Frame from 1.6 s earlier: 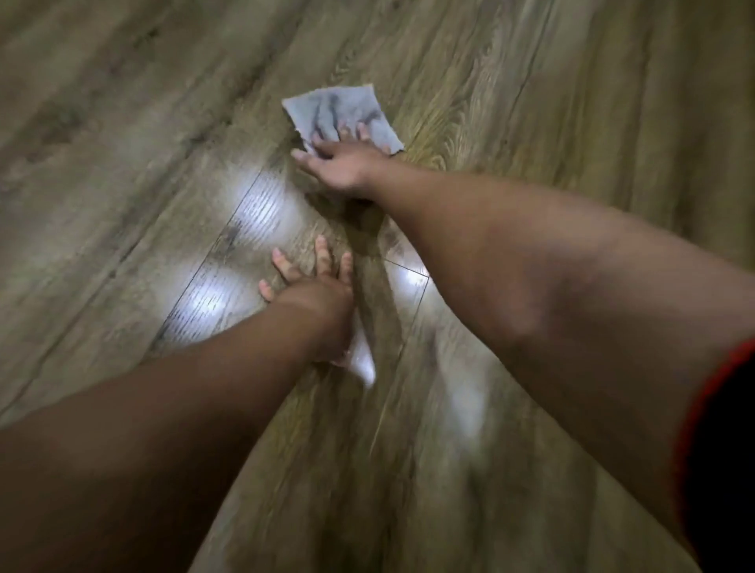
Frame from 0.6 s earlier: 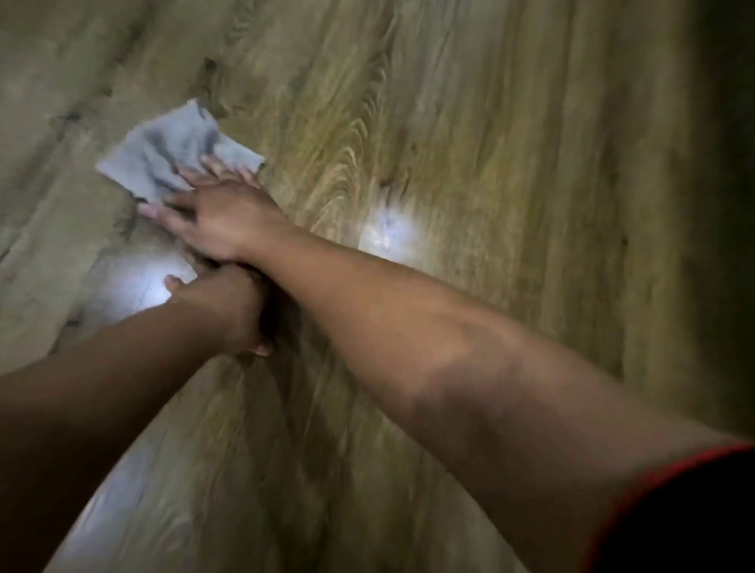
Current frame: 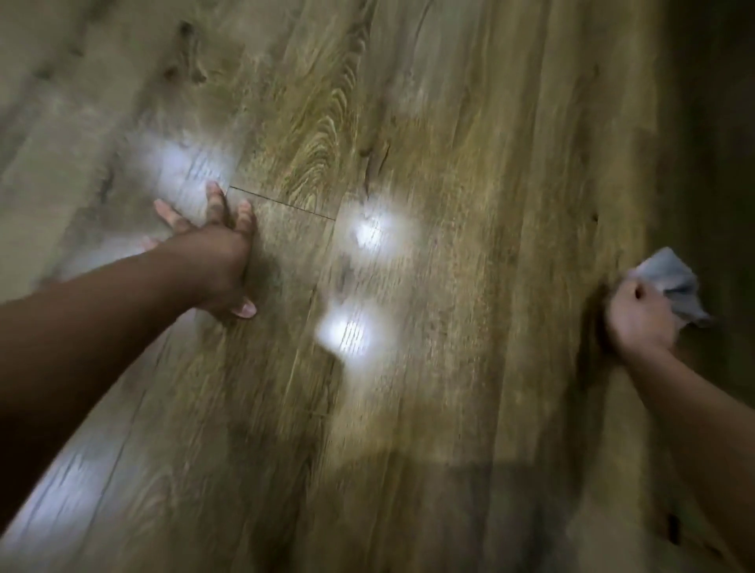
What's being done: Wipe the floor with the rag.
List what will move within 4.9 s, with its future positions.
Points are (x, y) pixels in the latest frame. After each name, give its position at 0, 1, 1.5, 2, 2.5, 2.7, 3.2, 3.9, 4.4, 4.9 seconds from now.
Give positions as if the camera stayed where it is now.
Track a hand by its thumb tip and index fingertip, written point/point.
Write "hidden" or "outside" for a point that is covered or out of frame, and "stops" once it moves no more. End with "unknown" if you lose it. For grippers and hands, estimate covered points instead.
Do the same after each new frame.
light gray rag: (669, 287) (186, 94) (59, 125) outside outside outside outside outside outside outside
left hand: (252, 311)/(239, 192) outside outside outside outside outside outside outside outside unknown
right hand: (631, 283)/(626, 302) (157, 169)/(189, 138) outside/(33, 163) outside outside outside outside outside outside outside

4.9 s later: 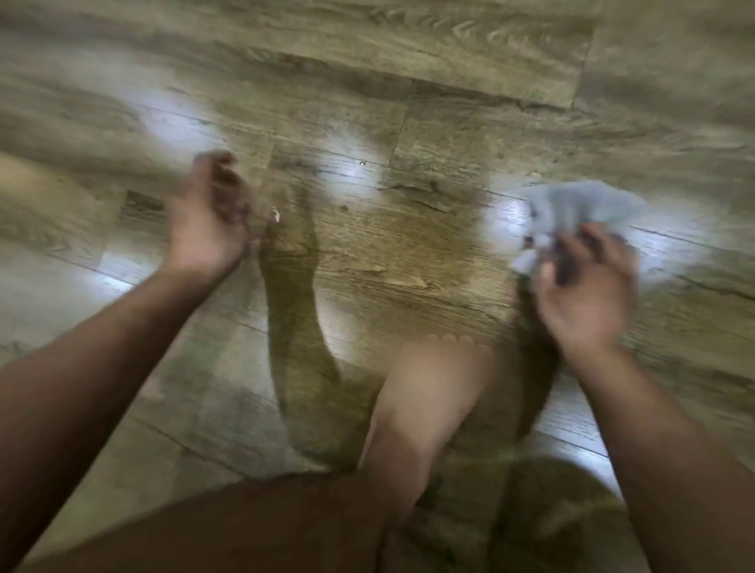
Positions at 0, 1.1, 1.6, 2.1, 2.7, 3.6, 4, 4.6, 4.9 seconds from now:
light gray rag: (576, 221) (556, 171) (461, 138) (328, 122) (534, 109) (360, 117) (140, 88) (239, 101) (322, 100)
small white scrap: (276, 215) hidden hidden hidden hidden outside outside outside hidden
left hand: (245, 205)/(217, 155) (259, 244)/(231, 225) (247, 203)/(224, 178) (363, 254)/(362, 243) (371, 282)/(374, 294) (248, 209)/(226, 173) stops
right hand: (553, 261)/(564, 240) (500, 222)/(531, 197) (484, 190)/(487, 167) (327, 172)/(313, 140) (504, 170)/(504, 156) (352, 164)/(362, 163) (158, 126)/(152, 117) (246, 144)/(235, 140) (347, 150)/(334, 132)

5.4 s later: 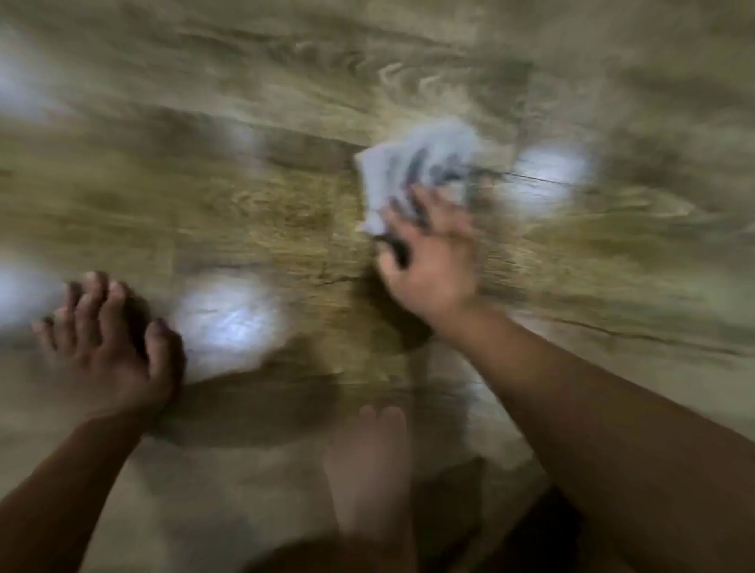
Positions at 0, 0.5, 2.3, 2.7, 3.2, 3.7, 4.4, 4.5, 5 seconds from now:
light gray rag: (416, 174) outside (646, 215) outside (610, 126) (502, 106) (654, 92) (651, 92) (464, 59)
left hand: (158, 318)/(124, 278) (493, 266)/(496, 211) (474, 222)/(472, 192) (505, 211)/(517, 181) (502, 215)/(505, 189) (433, 128)/(422, 143) (283, 156)/(260, 121) stops
right hand: (380, 258)/(381, 221) outside (577, 259)/(600, 224) outside (603, 167)/(610, 136) (452, 152)/(463, 122) (593, 123)/(627, 113) (584, 124)/(621, 127) (361, 124)/(402, 91)

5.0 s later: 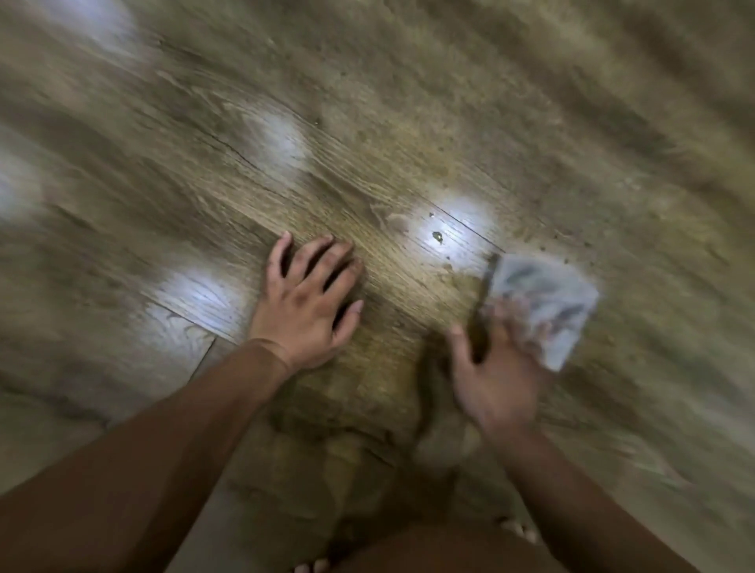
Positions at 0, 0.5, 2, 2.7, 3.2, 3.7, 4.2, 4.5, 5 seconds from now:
light gray rag: (541, 306) (495, 299) (142, 98) (472, 261) (394, 406) (600, 226) (628, 116) (489, 203) outside
left hand: (353, 297)/(349, 258) (207, 215)/(156, 182) (173, 213)/(114, 173) (171, 213)/(111, 180) unknown
right hand: (434, 315)/(475, 284) (487, 358)/(485, 329) (113, 154)/(101, 108) (458, 337)/(428, 297) (443, 441)/(416, 412) (573, 278)/(573, 237) (609, 137)/(603, 105) (472, 273)/(460, 239) outside/(572, 22)

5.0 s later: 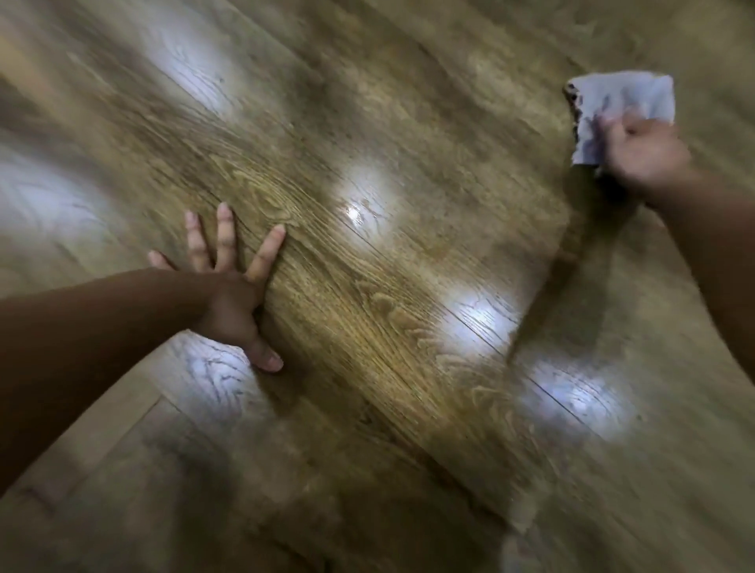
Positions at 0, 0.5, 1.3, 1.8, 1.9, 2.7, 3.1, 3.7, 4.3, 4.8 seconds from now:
light gray rag: (621, 115) (430, 202) (494, 38) (331, 105) (269, 177) (112, 169) outside (265, 44) (216, 163) outside
left hand: (287, 379)/(280, 219) (282, 377)/(270, 219) (276, 374)/(268, 216) (294, 362)/(260, 211) (296, 362)/(255, 214) (286, 324)/(241, 250) (275, 368)/(264, 206) (283, 344)/(261, 215) (280, 363)/(257, 215) (325, 124)/(322, 83)
right hand: (596, 117)/(589, 136) (429, 257)/(416, 225) (465, 79)/(486, 57) (325, 210)/(312, 166) (304, 257)/(275, 226) (110, 246)/(101, 217) outside (282, 83)/(287, 97) (242, 220)/(227, 207) outside/(542, 11)

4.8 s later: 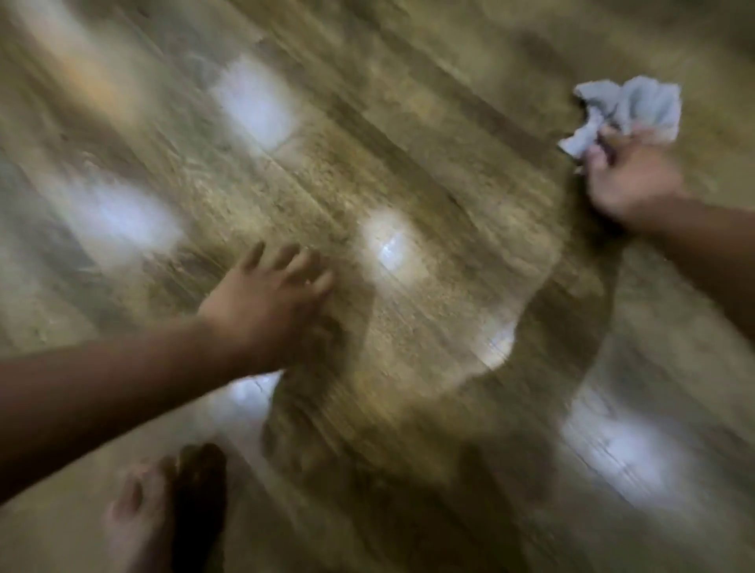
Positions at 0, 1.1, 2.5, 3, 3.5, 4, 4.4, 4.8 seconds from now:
light gray rag: (623, 116) (378, 78) (467, 16) (525, 40) (593, 69) (566, 137) outside (596, 301)
left hand: (333, 303)/(336, 249) (362, 180)/(372, 154) (369, 177)/(380, 148) (370, 171)/(377, 145) (402, 160)/(389, 148) (473, 201)/(498, 86) (475, 199)/(507, 86) (468, 203)/(510, 96)
right hand: (577, 147)/(585, 150) (351, 98)/(369, 94) (459, 79)/(447, 67) unknown

